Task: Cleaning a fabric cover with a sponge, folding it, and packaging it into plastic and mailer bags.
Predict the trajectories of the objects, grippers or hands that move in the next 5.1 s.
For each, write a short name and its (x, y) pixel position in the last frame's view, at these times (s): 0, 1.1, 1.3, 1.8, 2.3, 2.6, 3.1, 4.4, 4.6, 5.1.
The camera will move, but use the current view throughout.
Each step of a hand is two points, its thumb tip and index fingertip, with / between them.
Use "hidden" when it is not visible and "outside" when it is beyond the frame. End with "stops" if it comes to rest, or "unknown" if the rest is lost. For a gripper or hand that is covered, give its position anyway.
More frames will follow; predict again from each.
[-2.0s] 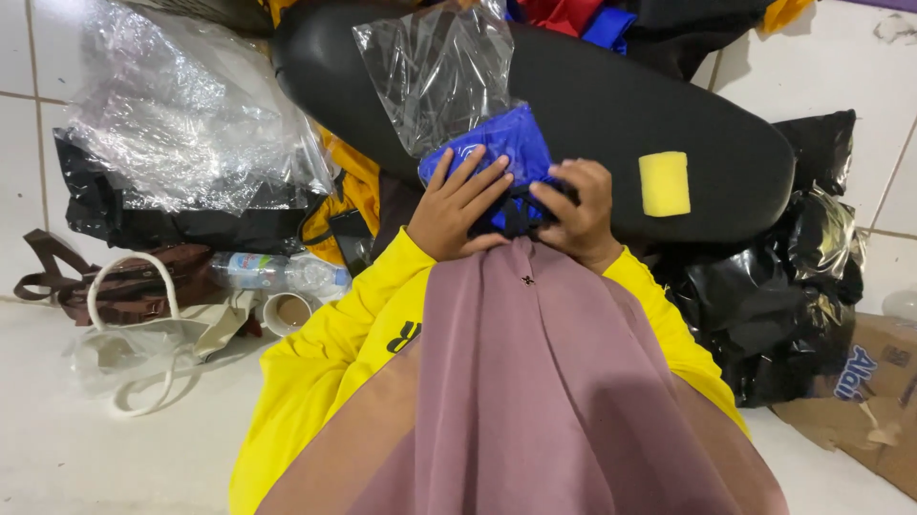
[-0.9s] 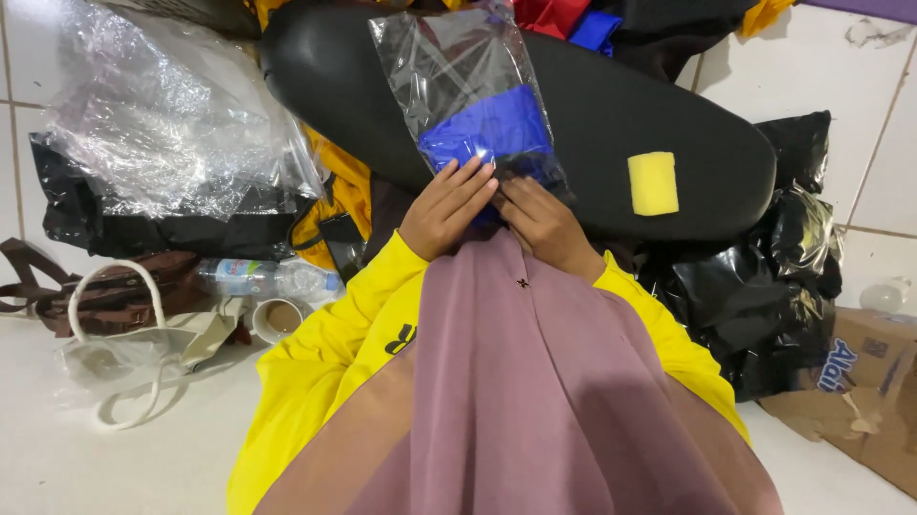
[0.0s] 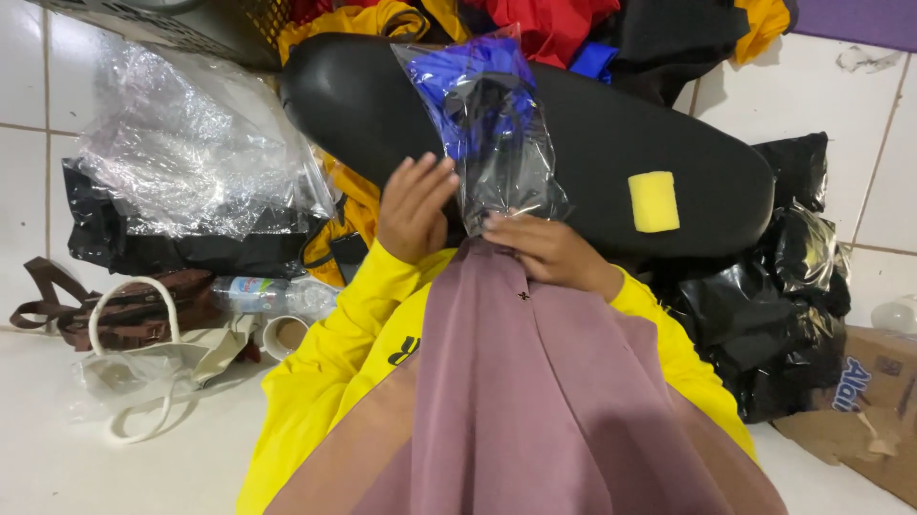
folded blue fabric cover: (473, 97) (491, 118) (496, 124) (487, 160) (483, 163) (475, 155) (458, 148) (482, 161) (493, 167) (521, 109)
clear plastic bag: (484, 132) (502, 146) (505, 161) (487, 165) (480, 144) (470, 136) (459, 115) (475, 136) (495, 147) (526, 116)
left hand: (436, 204)/(459, 176) (478, 194)/(479, 187) (483, 204)/(470, 204) (468, 196)/(462, 195) (437, 150)/(439, 161) (429, 146)/(427, 151) (507, 156)/(518, 126) (449, 144)/(383, 94) (462, 144)/(377, 58) (480, 130)/(485, 110)
right hand: (507, 248)/(483, 239) (559, 182)/(552, 163) (578, 187)/(557, 172) (563, 180)/(542, 186) (546, 138)/(551, 126) (508, 127)/(532, 97) (503, 123)/(543, 73) (492, 127)/(524, 78) (510, 125)/(521, 112) (557, 142)/(577, 122)

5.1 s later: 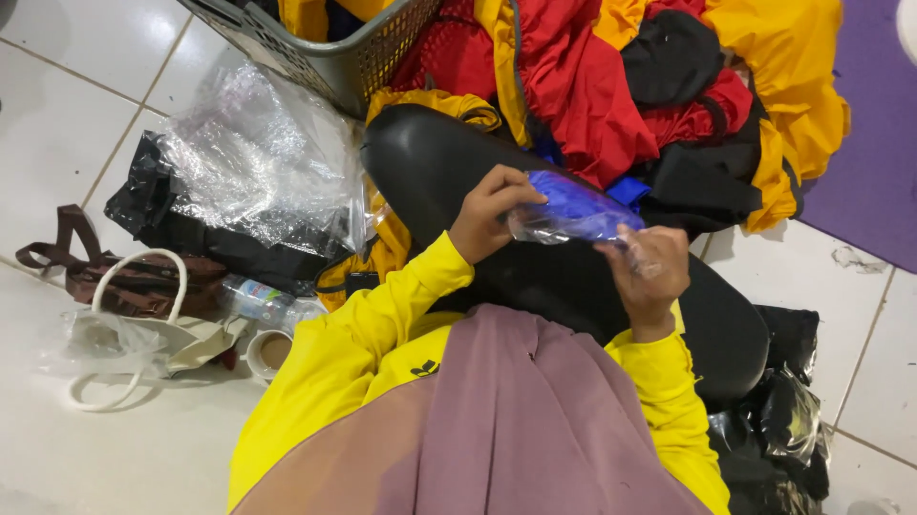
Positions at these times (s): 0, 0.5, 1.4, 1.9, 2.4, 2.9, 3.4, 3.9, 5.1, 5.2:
folded blue fabric cover: (576, 207) (537, 239) (556, 242) (539, 237) (530, 229) (538, 227) (551, 241) (530, 239) (525, 233) (523, 234)
clear plastic bag: (579, 215) (534, 240) (554, 242) (531, 238) (524, 227) (532, 225) (548, 242) (524, 239) (520, 233) (518, 234)
black plastic mailer bag: (222, 250) (222, 250) (222, 250) (222, 250) (222, 250) (222, 250) (222, 250) (222, 250) (242, 244) (243, 246)
left hand: (535, 214)/(547, 199) (492, 267)/(493, 260) (550, 259)/(559, 233) (560, 259)/(572, 214) (554, 245)/(563, 216) (561, 246)/(567, 215) (538, 208)/(554, 182) (250, 210)/(236, 207) (222, 223)/(199, 217) (220, 226)/(201, 221)
right hand: (600, 243)/(622, 232) (567, 293)/(562, 283) (580, 254)/(576, 260) (553, 255)/(572, 216) (526, 246)/(550, 201) (531, 243)/(557, 199) (549, 250)/(573, 207) (539, 251)/(561, 213) (524, 244)/(546, 209) (523, 244)/(545, 209)

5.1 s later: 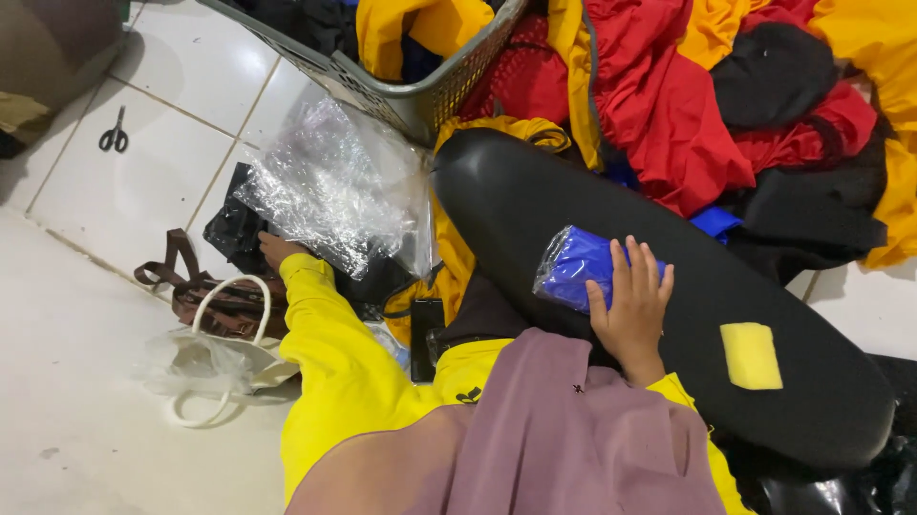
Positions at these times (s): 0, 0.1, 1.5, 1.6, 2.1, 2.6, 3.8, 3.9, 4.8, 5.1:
folded blue fabric cover: (590, 269) (588, 270) (594, 272) (597, 275) (598, 275) (607, 287) (649, 311) (645, 322) (667, 392) (647, 384)
clear plastic bag: (585, 269) (583, 270) (588, 270) (591, 273) (592, 273) (602, 287) (644, 307) (642, 318) (662, 394) (642, 386)
black plastic mailer bag: (308, 265) (309, 266) (325, 266) (326, 265) (385, 240) (662, 359) (543, 191) (552, 190) (674, 334) (657, 322)
left hand: (291, 244)/(272, 238) (290, 247)/(274, 242) (285, 237)/(271, 228) (271, 221)/(240, 207) (384, 162)/(403, 116) (556, 211)/(585, 192) (543, 250)/(554, 248) (550, 264)/(558, 248) (603, 329)/(657, 291) (573, 320)/(628, 264)
right hand: (589, 281)/(614, 245) (588, 281)/(613, 245) (592, 281)/(616, 243) (596, 282)/(619, 244) (601, 284)/(621, 247) (598, 297)/(620, 255) (628, 319)/(679, 273) (627, 336)/(666, 290) (667, 420)/(661, 358) (650, 419)/(655, 359)

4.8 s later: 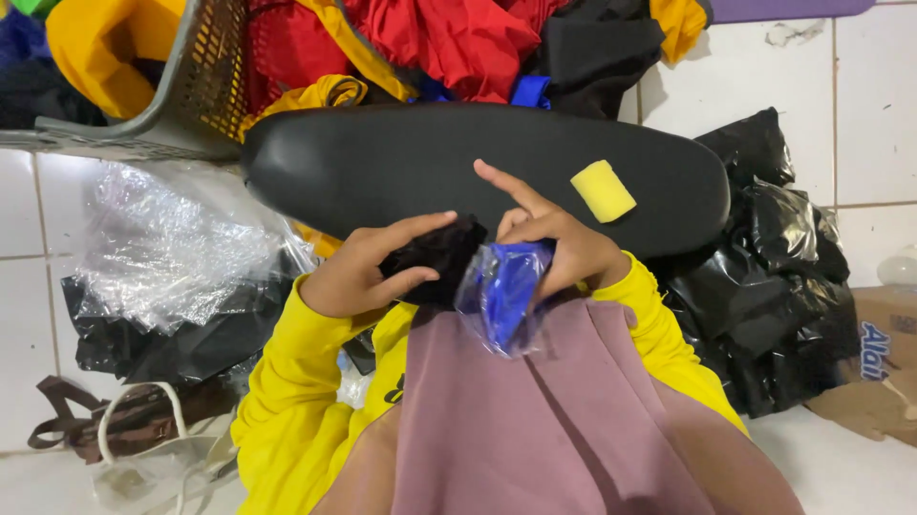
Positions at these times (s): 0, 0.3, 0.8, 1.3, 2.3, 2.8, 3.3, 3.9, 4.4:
folded blue fabric cover: (507, 292) (498, 291) (550, 217) (591, 222) (545, 208) (512, 211) (515, 249) (502, 250) (485, 232)
clear plastic bag: (504, 296) (496, 295) (550, 217) (591, 222) (545, 208) (510, 212) (514, 251) (501, 251) (485, 232)
black plastic mailer bag: (433, 260) (435, 248) (428, 214) (460, 174) (390, 152) (385, 156) (413, 169) (422, 167) (408, 172)
left hand: (433, 269)/(453, 213) (418, 271)/(429, 199) (237, 185)/(266, 192) (382, 213)/(367, 187) (457, 196)/(441, 186) (441, 192)/(440, 191) (472, 229)/(471, 227) (478, 243)/(456, 221) (456, 235)/(453, 231)
right hand: (515, 315)/(493, 265) (512, 319)/(497, 266) (541, 209)/(557, 187) (584, 203)/(592, 175) (530, 200)/(563, 160) (500, 201)/(522, 162) (495, 218)/(522, 189) (535, 271)/(498, 252) (507, 224)/(504, 226)

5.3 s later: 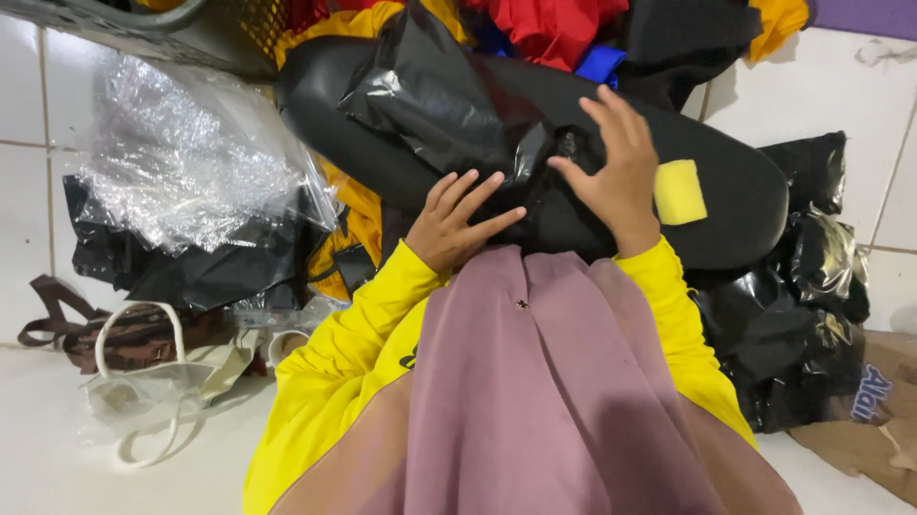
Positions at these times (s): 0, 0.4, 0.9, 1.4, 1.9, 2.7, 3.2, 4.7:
black plastic mailer bag: (451, 112) (500, 159) (500, 168) (497, 183) (496, 167) (495, 160) (498, 156) (492, 166)
left hand: (492, 217)/(521, 211) (470, 233)/(481, 223) (472, 243)/(473, 241) (443, 197)/(452, 192) (523, 201)/(538, 161) (516, 202)/(518, 152) (513, 200)/(516, 147) (477, 178)/(447, 134)
right hand: (552, 155)/(583, 101) (598, 199)/(588, 187) (543, 235)/(533, 226) (535, 209)/(531, 208) (534, 205)/(530, 185) (464, 212)/(484, 137) (485, 185)/(500, 125) (505, 172)/(549, 123)

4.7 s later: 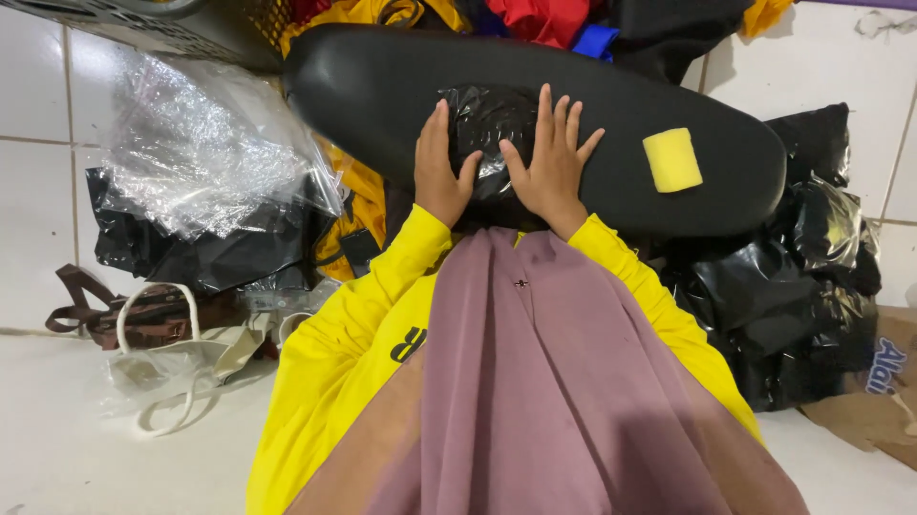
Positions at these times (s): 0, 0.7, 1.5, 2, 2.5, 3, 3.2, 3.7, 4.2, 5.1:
black plastic mailer bag: (493, 140) (499, 151) (498, 155) (501, 145) (501, 144) (524, 162) (675, 126) (755, 301) hidden hidden
yellow sponge: (672, 160) (672, 160) (672, 160) (672, 160) (672, 160) (672, 160) (672, 160) (672, 160) (653, 159) hidden
red fabric cover with gray trim: (539, 19) (539, 19) (539, 19) (539, 19) (539, 19) (539, 19) (539, 19) (539, 19) outside outside
left hand: (477, 149)/(446, 105) (388, 125)/(421, 77) (519, 138)/(520, 92) (507, 139)/(516, 104) (489, 146)/(510, 129) (507, 166)/(519, 146) (496, 132)/(504, 110) outside outside outside
right hand: (505, 141)/(546, 91) (547, 217)/(511, 192) (504, 162)/(519, 110) (499, 164)/(516, 105) (496, 162)/(523, 98) (538, 178)/(564, 125) (708, 145)/(771, 123) (841, 288)/outside (625, 164)/(638, 114) outside

